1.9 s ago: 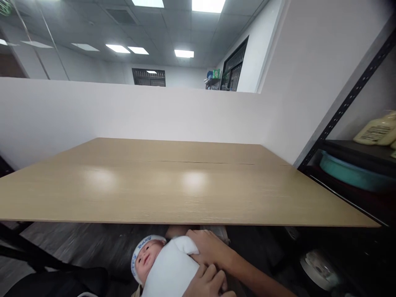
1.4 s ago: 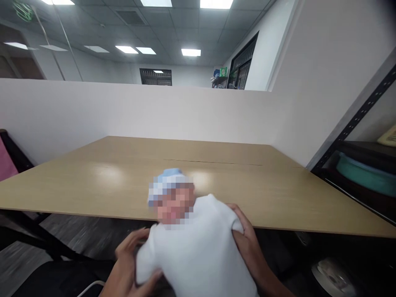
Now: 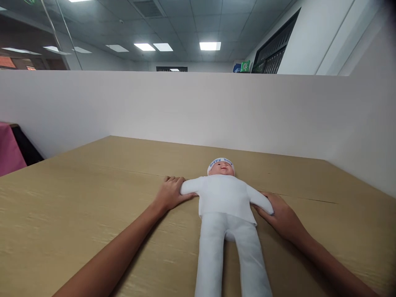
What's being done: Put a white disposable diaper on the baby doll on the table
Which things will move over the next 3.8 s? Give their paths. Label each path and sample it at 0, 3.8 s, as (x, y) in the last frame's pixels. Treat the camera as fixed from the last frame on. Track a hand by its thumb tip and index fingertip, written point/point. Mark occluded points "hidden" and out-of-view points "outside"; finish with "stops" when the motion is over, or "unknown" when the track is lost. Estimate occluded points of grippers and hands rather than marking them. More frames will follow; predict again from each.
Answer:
baby doll in white outfit: (226, 210) (232, 203)
right hand: (257, 206)/(257, 196) outside

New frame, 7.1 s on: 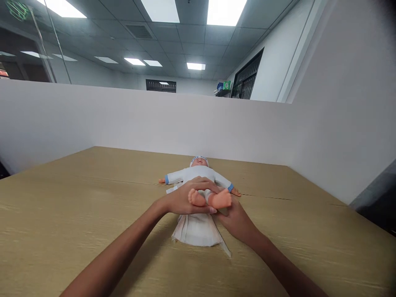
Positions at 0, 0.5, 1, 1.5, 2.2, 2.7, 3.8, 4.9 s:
white disposable diaper: hidden (199, 218) (199, 218) (200, 219) (203, 192) (201, 198) (202, 202) (198, 198)
left hand: (216, 215)/(221, 197) (174, 238)/(188, 221) (170, 229)/(190, 222) (190, 247)/(191, 222) (197, 175)/(194, 180) (196, 177)/(196, 184) (219, 198)/(216, 187) (176, 194)/(173, 194)

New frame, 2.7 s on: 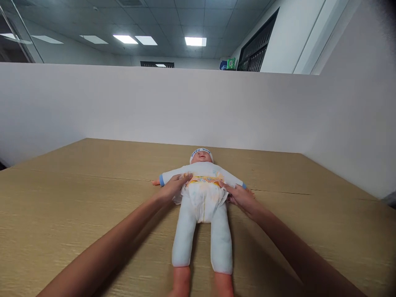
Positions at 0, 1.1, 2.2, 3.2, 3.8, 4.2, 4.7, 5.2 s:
left hand: (197, 174)/(197, 181) (226, 199)/(222, 184) (174, 194)/(170, 193) (193, 170)/(191, 183) (197, 230)/(194, 239) (203, 222)/(193, 222) (198, 221)/(199, 220) (198, 222)/(196, 221)
right hand: (218, 181)/(220, 189) (236, 187)/(243, 197) (209, 188)/(207, 183) (196, 179)/(201, 185) (204, 235)/(202, 235) (210, 223)/(212, 228) (211, 229)/(209, 223) (209, 231)/(210, 224)

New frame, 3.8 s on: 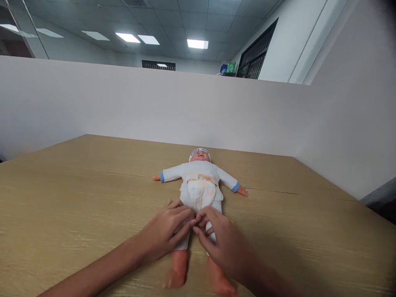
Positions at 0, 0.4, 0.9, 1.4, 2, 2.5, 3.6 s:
left hand: (194, 219)/(191, 227) (198, 214)/(190, 214) (194, 212)/(195, 212) (194, 213)/(193, 213) (195, 211)/(190, 202) (196, 209)/(192, 208) (174, 182)/(174, 178)
right hand: (200, 223)/(198, 223) (205, 215)/(207, 220) (206, 220)/(204, 215) (204, 222)/(205, 217) (207, 218)/(211, 211) (207, 217)/(208, 217) (228, 191)/(230, 186)

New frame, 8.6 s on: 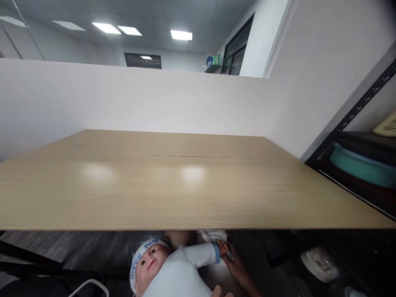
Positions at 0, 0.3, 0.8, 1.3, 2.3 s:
baby doll in white outfit: (176, 280) (176, 284) (166, 288) (198, 267) (197, 193)
left hand: (168, 266)/(177, 261) (179, 265)/(191, 257) (178, 295)/(189, 269) (145, 277)/(146, 234) (172, 182)/(164, 179)

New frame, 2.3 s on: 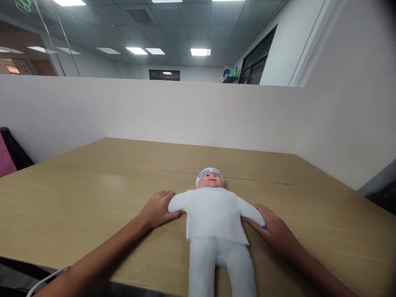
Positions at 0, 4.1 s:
baby doll in white outfit: (216, 231) (208, 174)
right hand: (247, 218)/(248, 214) (196, 284)/(194, 242)

